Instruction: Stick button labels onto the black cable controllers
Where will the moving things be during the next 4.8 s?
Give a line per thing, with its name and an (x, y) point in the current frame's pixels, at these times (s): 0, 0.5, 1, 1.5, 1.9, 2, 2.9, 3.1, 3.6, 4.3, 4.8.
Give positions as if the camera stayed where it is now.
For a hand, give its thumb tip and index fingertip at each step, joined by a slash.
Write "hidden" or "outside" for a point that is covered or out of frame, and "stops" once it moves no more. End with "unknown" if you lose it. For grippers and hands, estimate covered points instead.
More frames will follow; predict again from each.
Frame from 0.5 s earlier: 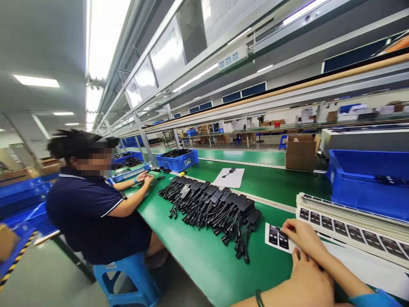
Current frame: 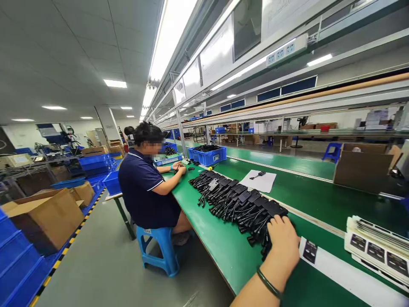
black cable controller: (279, 227) (313, 232) outside outside outside outside outside outside outside outside outside
black button label: (360, 279) outside outside outside outside outside outside outside outside outside outside
left hand: (302, 238)/(288, 222) (335, 243)/(328, 240) outside outside outside outside outside outside outside outside outside

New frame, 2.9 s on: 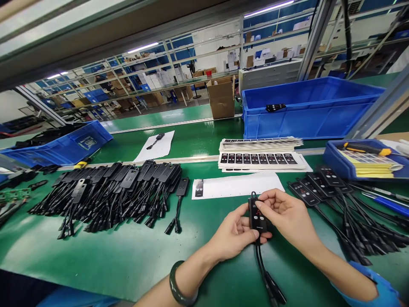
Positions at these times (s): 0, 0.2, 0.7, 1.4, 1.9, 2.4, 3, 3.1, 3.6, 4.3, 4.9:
black cable controller: (257, 214) (257, 214) (250, 214) (249, 214) (253, 204) (309, 189) stops
black cable controller: (182, 187) (182, 187) (182, 187) (182, 187) (182, 187) (182, 187) (182, 187) (182, 187) (182, 187) (211, 186) (230, 198)
black button label: (258, 214) (257, 214) (250, 215) (248, 214) (254, 205) hidden hidden hidden hidden hidden hidden
black button label: (199, 188) (199, 188) (199, 188) (199, 188) (199, 188) (199, 188) (199, 188) (197, 191) (198, 180) (251, 217) (251, 217)
left hand: (268, 231)/(261, 207) (265, 230)/(261, 208) (244, 203)/(256, 208) (251, 211)/(253, 204) (246, 204)/(250, 193) (259, 235)/(244, 195) (253, 243)/(244, 197) (254, 240)/(246, 199) (228, 205)/(221, 186) (214, 185)/(212, 192) (251, 221)/(232, 200)
right hand: (256, 202)/(260, 201) (255, 202)/(258, 193) (244, 235)/(245, 188) (249, 214)/(241, 194) (254, 209)/(252, 186) (262, 192)/(256, 181) (198, 182)/(201, 185) (199, 183)/(201, 186) (204, 174)/(206, 177) (266, 195)/(262, 195) (256, 222)/(254, 213)

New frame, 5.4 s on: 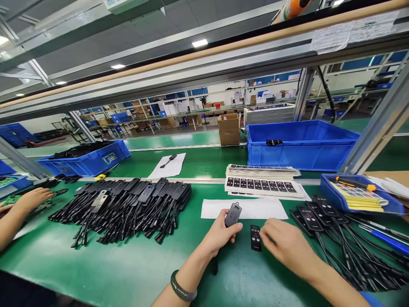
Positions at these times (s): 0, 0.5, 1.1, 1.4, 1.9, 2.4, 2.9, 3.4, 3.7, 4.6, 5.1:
black cable controller: (233, 216) (232, 215) (232, 214) (232, 215) (231, 215) (238, 218) (244, 226) (244, 228) (244, 228) (260, 236) (262, 241)
black button label: (256, 238) (256, 238) (256, 238) (256, 238) (256, 239) (265, 222) (264, 227) (262, 230) (262, 229) (263, 233) (263, 235)
left hand: (247, 221)/(236, 215) (246, 220)/(236, 215) (246, 221)/(236, 216) (246, 220)/(237, 216) (246, 219)/(236, 216) (251, 226)/(244, 220) (258, 234)/(252, 225) (261, 240)/(252, 226) (260, 241)/(252, 226) (268, 249)/(260, 228) (271, 254)/(264, 231)
right hand: (265, 232)/(267, 238) (262, 249)/(261, 248) (262, 227)/(260, 229) (261, 227)/(262, 231) (259, 225)/(260, 232) (271, 210)/(272, 216) (269, 214)/(270, 220) (268, 216)/(268, 222) (267, 217)/(266, 220) (267, 218)/(268, 224) (264, 221)/(265, 228)

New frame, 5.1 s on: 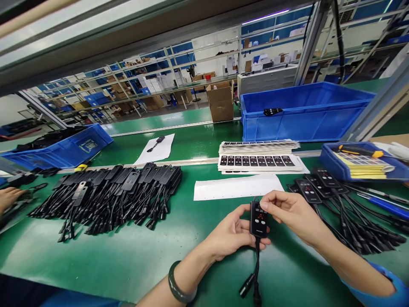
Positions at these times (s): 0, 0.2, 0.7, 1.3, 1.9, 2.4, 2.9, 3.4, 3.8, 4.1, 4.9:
black cable controller: (258, 219) (258, 219) (258, 220) (258, 220) (259, 220) (259, 224) (256, 220) (251, 218) (250, 217) (249, 217) (318, 195)
black button label: (259, 219) (260, 220) (260, 220) (259, 220) (259, 218) (260, 223) (256, 219) (251, 217) (250, 215) (249, 214) hidden
left hand: (269, 240)/(260, 211) (267, 239)/(259, 212) (269, 235)/(260, 212) (269, 236)/(260, 213) (270, 239)/(260, 215) (270, 239)/(262, 215) (267, 235)/(257, 214) (249, 207)/(254, 209) (250, 211)/(251, 207) (253, 212)/(250, 206) (237, 205)/(241, 204)
right hand: (260, 203)/(261, 209) (261, 203)/(262, 210) (259, 206)/(261, 210) (260, 207)/(261, 210) (251, 222)/(250, 194) (254, 200)/(251, 211) (256, 201)/(248, 197) (249, 209)/(245, 193) (252, 215)/(245, 192) (250, 216)/(246, 192) (270, 197)/(263, 177)

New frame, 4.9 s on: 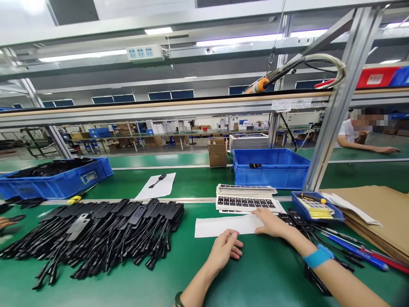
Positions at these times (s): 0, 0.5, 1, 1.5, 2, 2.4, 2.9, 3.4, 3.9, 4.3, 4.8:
white backing strip: (230, 225) (244, 175) (349, 207) stops
full sheet of button labels: (247, 188) (247, 188) (243, 188) (242, 184) (236, 245) (238, 245) (246, 279) (245, 303) (248, 302) (242, 297) (245, 291)
left hand: (237, 230)/(239, 236) (243, 238)/(242, 244) (246, 240)/(243, 245) (232, 227)/(234, 230) (210, 233)/(203, 217) (207, 231)/(208, 220) (195, 292)/(202, 288) outside outside (235, 306)/(224, 304) (252, 304)/(236, 294)
right hand: (260, 232)/(254, 215) (255, 189)/(256, 193) (246, 180)/(247, 181) (249, 187)/(245, 185) (244, 257)/(234, 247) (241, 223)/(237, 217) (237, 280)/(242, 292) outside outside (253, 306)/outside (261, 292)/(263, 300)

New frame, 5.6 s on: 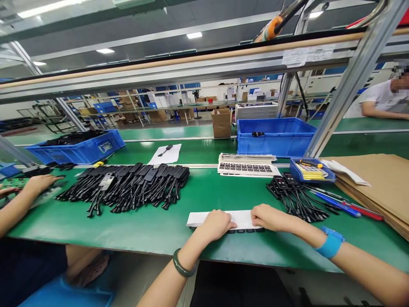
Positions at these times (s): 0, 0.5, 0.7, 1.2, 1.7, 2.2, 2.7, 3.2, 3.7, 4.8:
full sheet of button labels: (235, 220) (235, 221) (235, 220) (234, 220) (236, 219) (232, 219) (234, 216) (232, 205) (221, 189) (217, 182)
black button label: hidden hidden hidden hidden hidden hidden hidden (265, 204) (277, 166) (250, 183)
left hand: (237, 224)/(227, 225) (238, 228)/(227, 227) (238, 226)/(227, 226) (236, 219)/(228, 223) (217, 220)/(214, 223) (201, 219)/(201, 223) (195, 211)/(199, 206) (196, 208)/(184, 191) (194, 200)/(183, 193) (241, 188)/(236, 187)
right hand: (257, 222)/(260, 227) (264, 226)/(268, 228) (260, 219)/(267, 223) (258, 218)/(262, 219) (258, 216)/(262, 218) (258, 217)/(263, 218) (268, 215)/(266, 211) (269, 190)/(263, 191) (285, 167)/(284, 170) (255, 176)/(256, 178)

